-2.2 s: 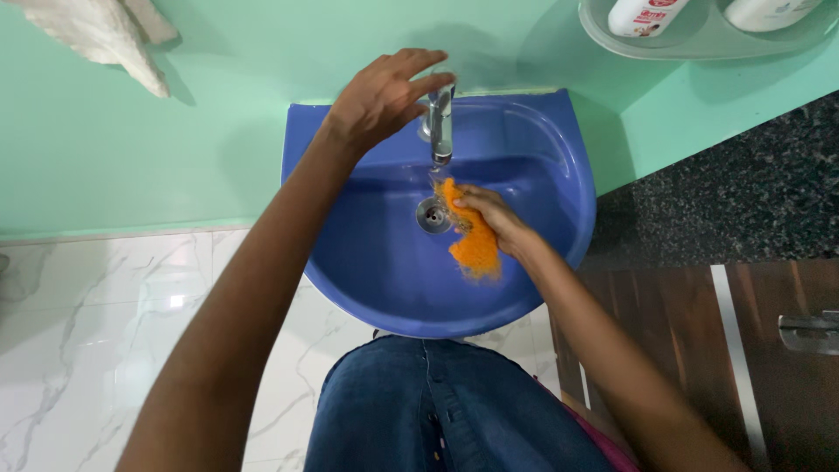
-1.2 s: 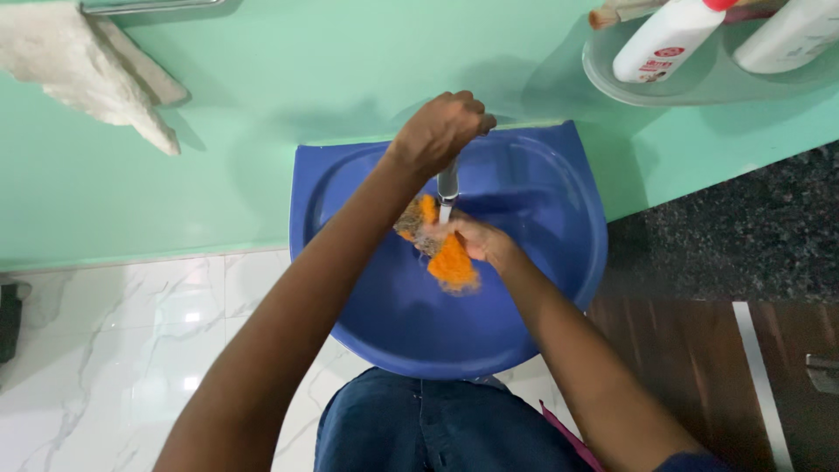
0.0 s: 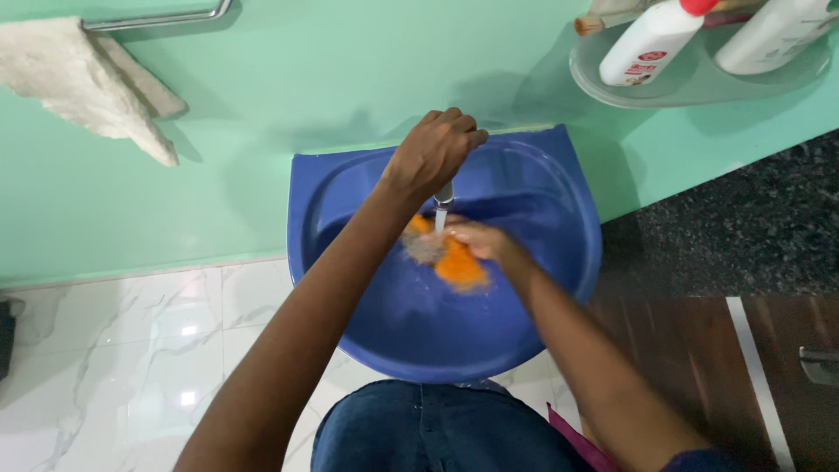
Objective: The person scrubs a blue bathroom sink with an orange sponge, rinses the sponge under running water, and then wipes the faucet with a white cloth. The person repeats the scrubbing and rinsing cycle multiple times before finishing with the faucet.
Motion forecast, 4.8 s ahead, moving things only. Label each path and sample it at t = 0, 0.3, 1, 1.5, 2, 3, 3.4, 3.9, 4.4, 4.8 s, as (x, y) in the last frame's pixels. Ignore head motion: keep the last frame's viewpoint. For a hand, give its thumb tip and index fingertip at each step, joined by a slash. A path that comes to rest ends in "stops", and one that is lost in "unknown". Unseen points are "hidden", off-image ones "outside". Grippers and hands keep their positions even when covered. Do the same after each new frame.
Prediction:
orange sponge with steel wool: (443, 254) (450, 247) (428, 274) (433, 256) (550, 187) (445, 202) (381, 166) (322, 181) (303, 260) (570, 252)
left hand: (468, 141)/(477, 141) (463, 146)/(476, 142) (456, 155)/(477, 140) (449, 156)/(474, 140) (446, 159)/(456, 154) (308, 248)/(289, 224) (302, 249)/(280, 224) (292, 250)/(273, 229) (217, 247)/(202, 233) (279, 244)/(263, 233)
right hand: (431, 240)/(421, 235) (423, 243)/(412, 240) (417, 260)/(400, 236) (419, 252)/(402, 237) (560, 185)/(527, 179) (453, 227)/(434, 200) (377, 189)/(378, 156) (318, 209)/(307, 173) (302, 293)/(290, 262) (524, 293)/(518, 287)

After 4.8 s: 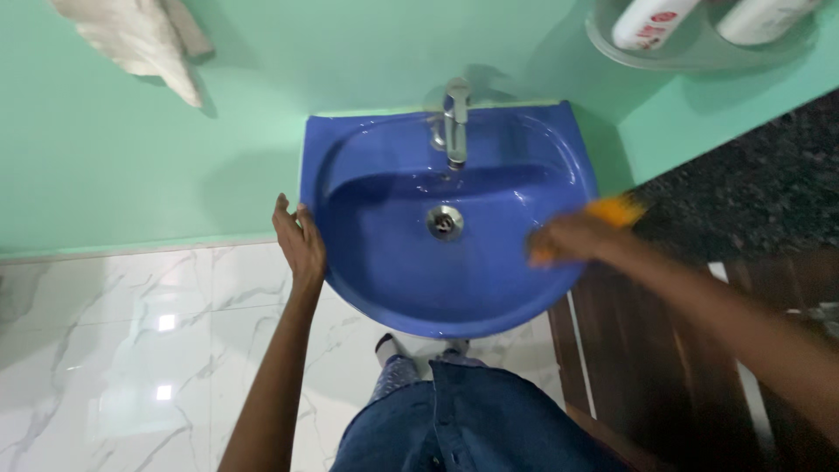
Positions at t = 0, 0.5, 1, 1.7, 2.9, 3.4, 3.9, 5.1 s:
orange sponge with steel wool: (583, 229) (409, 260) (384, 280) (536, 280) (411, 299) (553, 155) (540, 148) (485, 228)
chrome faucet handle: (459, 100) (459, 100) (459, 100) (459, 100) (459, 100) (459, 100) (459, 100) (487, 99)
left hand: (300, 207)/(282, 196) (321, 217)/(291, 196) (321, 221)/(294, 196) (323, 219)/(295, 195) (328, 206)/(294, 189) (332, 205)/(304, 193) (330, 207)/(303, 194) (479, 113)/(485, 115)
right hand: (537, 267)/(530, 263) (403, 273)/(394, 254) (394, 297)/(388, 268) (523, 293)/(515, 275) (407, 311)/(405, 279) (550, 175)/(559, 140) (536, 165)/(543, 132) (478, 210)/(462, 199)

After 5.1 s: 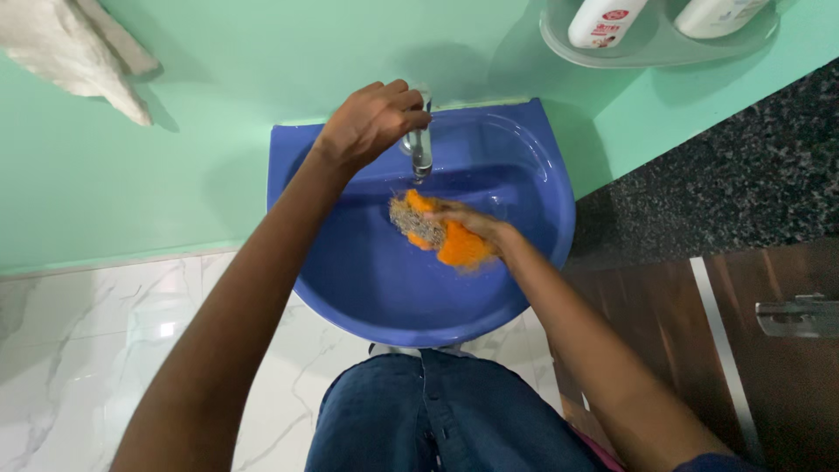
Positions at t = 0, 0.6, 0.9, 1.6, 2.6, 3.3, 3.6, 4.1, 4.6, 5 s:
orange sponge with steel wool: (439, 231) (402, 228) (412, 222) (415, 219) (491, 246) (473, 253) (476, 254) (481, 136) (465, 124) (466, 124)
left hand: (414, 120)/(420, 121) (428, 116)/(445, 113) (430, 118)/(444, 116) (435, 118)/(450, 113) (333, 196)/(341, 168) (290, 226)/(288, 192) stops
right hand: (428, 214)/(417, 203) (389, 228)/(375, 205) (394, 230)/(387, 205) (404, 218)/(381, 200) (487, 241)/(459, 245) (480, 241)/(447, 240) (480, 251)/(452, 247) (489, 143)/(478, 128) (491, 132)/(475, 129) (486, 140)/(473, 124)

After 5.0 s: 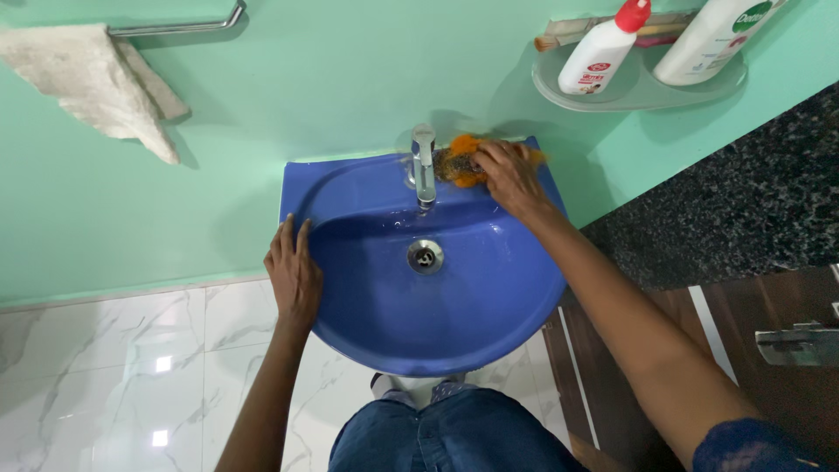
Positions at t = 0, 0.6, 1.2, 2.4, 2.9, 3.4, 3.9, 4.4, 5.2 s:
orange sponge with steel wool: (472, 161) (488, 157) (491, 163) (509, 164) stops
white cloth: (98, 85) (98, 85) (98, 85) (98, 85) (98, 85) (110, 84) (146, 100) (262, 222) (425, 273)
left hand: (301, 256)/(304, 221) (300, 258)/(304, 222) (299, 258)/(303, 223) (207, 203)/(203, 182) (42, 76)/outside (48, 59)/(46, 65) (120, 113)/(117, 123) (227, 204)/(213, 184) (421, 180)/(431, 157)
right hand: (491, 175)/(478, 161) (515, 162)/(494, 144) (510, 160)/(509, 152) (355, 188)/(354, 184) (143, 82)/(180, 60) (128, 68)/(161, 70) (193, 119)/(213, 124) (281, 199)/(292, 196) (438, 258)/(430, 247)

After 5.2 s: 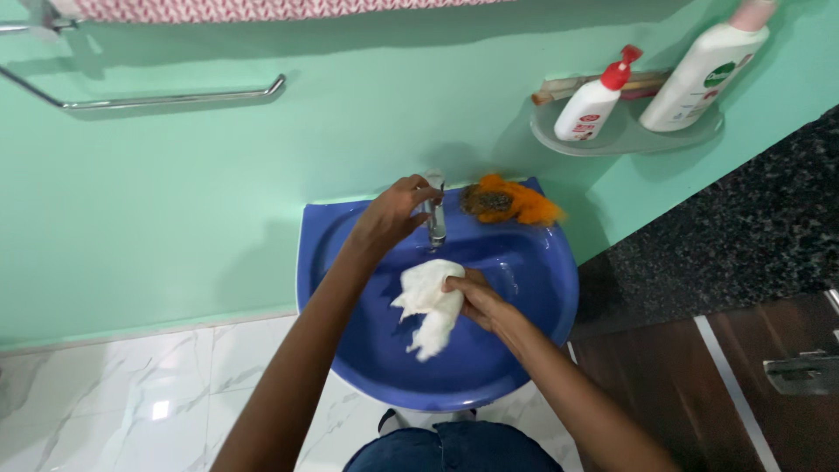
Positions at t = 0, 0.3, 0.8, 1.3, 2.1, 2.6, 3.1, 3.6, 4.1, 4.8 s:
white cloth: (431, 302) (436, 295) (442, 298) (447, 289) (445, 280) (453, 298) (460, 284) (457, 298) (436, 284) (451, 296)
left hand: (427, 214)/(436, 192) (451, 200)/(449, 196) (413, 251)/(410, 251) (430, 272)/(435, 264) (429, 211)/(451, 199) (447, 213)/(455, 215) (457, 314)/(458, 294) (448, 304)/(448, 296) (429, 282)/(428, 272) (410, 272)/(434, 274)
right hand: (444, 286)/(436, 276) (441, 271)/(434, 256) (427, 254)/(423, 253) (469, 257)/(461, 266) (428, 264)/(422, 258) (415, 278)/(426, 281) (440, 268)/(438, 271) (452, 258)/(455, 284) (441, 286)/(436, 258) (461, 285)/(460, 279)

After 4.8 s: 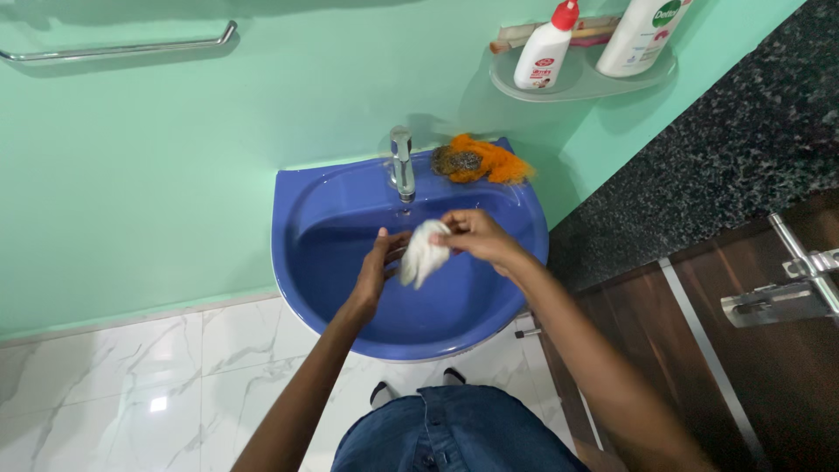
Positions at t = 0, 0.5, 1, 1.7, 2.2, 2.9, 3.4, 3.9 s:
white cloth: (423, 252) (419, 229) (396, 115) (368, 163) (424, 179) (418, 202) (420, 210) (446, 187)
left hand: (384, 230)/(409, 235) (417, 239)/(412, 227) (291, 229)/(276, 212) (288, 236)/(265, 225) stops
right hand: (433, 241)/(433, 236) (416, 223)/(417, 204) (394, 128)/(394, 103) (369, 193)/(350, 178) (419, 180)/(426, 169) (419, 209)/(418, 195) (418, 223)/(421, 205) (451, 192)/(451, 186)

